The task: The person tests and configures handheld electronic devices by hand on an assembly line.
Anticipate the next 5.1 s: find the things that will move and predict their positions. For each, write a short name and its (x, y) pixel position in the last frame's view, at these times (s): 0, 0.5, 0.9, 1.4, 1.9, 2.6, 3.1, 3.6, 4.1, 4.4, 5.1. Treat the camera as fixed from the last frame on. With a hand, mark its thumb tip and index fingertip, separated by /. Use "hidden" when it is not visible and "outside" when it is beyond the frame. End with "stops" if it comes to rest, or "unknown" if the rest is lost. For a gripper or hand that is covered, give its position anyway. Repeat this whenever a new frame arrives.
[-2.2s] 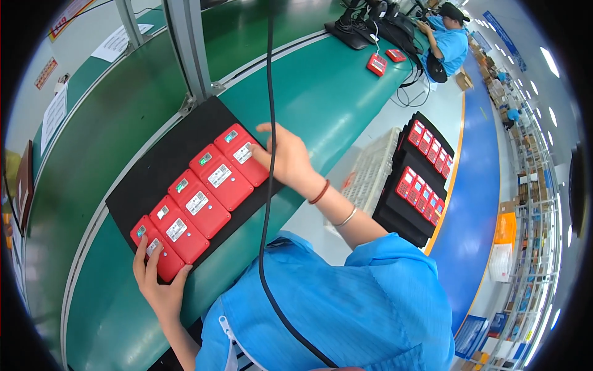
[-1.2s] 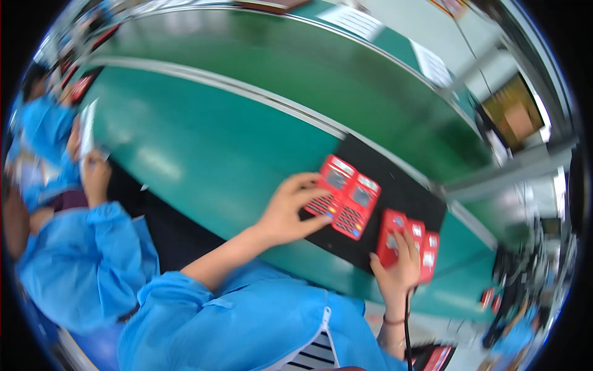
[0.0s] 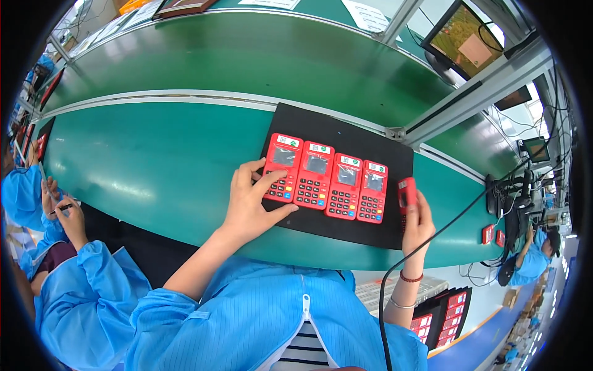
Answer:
red handheld payment terminal: (408, 199) (396, 202) (398, 193) stops
left hand: (290, 208)/(283, 173) (276, 205)/(285, 188) (281, 203)/(290, 190) (293, 212)/(302, 182) (311, 226)/(319, 189) (315, 224)/(323, 193) (311, 222)/(316, 191) (306, 219)/(311, 188) (302, 214)/(307, 185) (299, 213)/(307, 183) (303, 214)/(311, 186)
right hand: (411, 204)/(418, 191) (389, 231)/(397, 214) (391, 234)/(399, 216) (382, 230)/(399, 200) (366, 244)/(386, 205) (363, 241)/(384, 207) (363, 238)/(384, 204) (361, 237)/(381, 206) (359, 232)/(377, 202) (358, 232)/(377, 203) (363, 233)/(382, 205)

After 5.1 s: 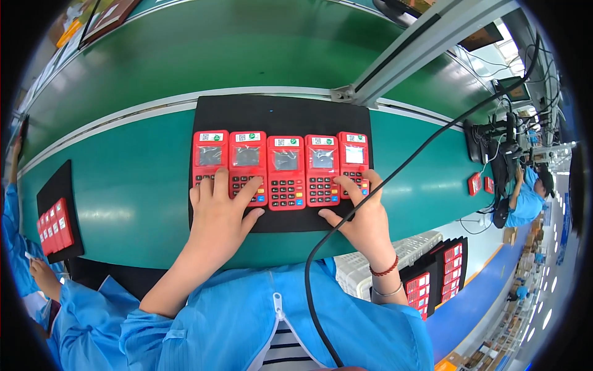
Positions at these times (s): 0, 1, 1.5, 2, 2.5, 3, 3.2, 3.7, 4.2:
left hand: (252, 211)/(253, 180) (255, 209)/(256, 177) (255, 211)/(255, 179) (245, 207)/(246, 174) (249, 208)/(251, 176) (257, 210)/(260, 178) (257, 210)/(262, 177) (245, 214)/(245, 175) (240, 210)/(238, 177)
right hand: (326, 214)/(340, 180) (304, 212)/(311, 181) (299, 211)/(307, 183) (292, 209)/(301, 179) (293, 210)/(301, 180) (301, 209)/(308, 180) (303, 203)/(310, 176) (277, 205)/(280, 175) (261, 206)/(263, 176)

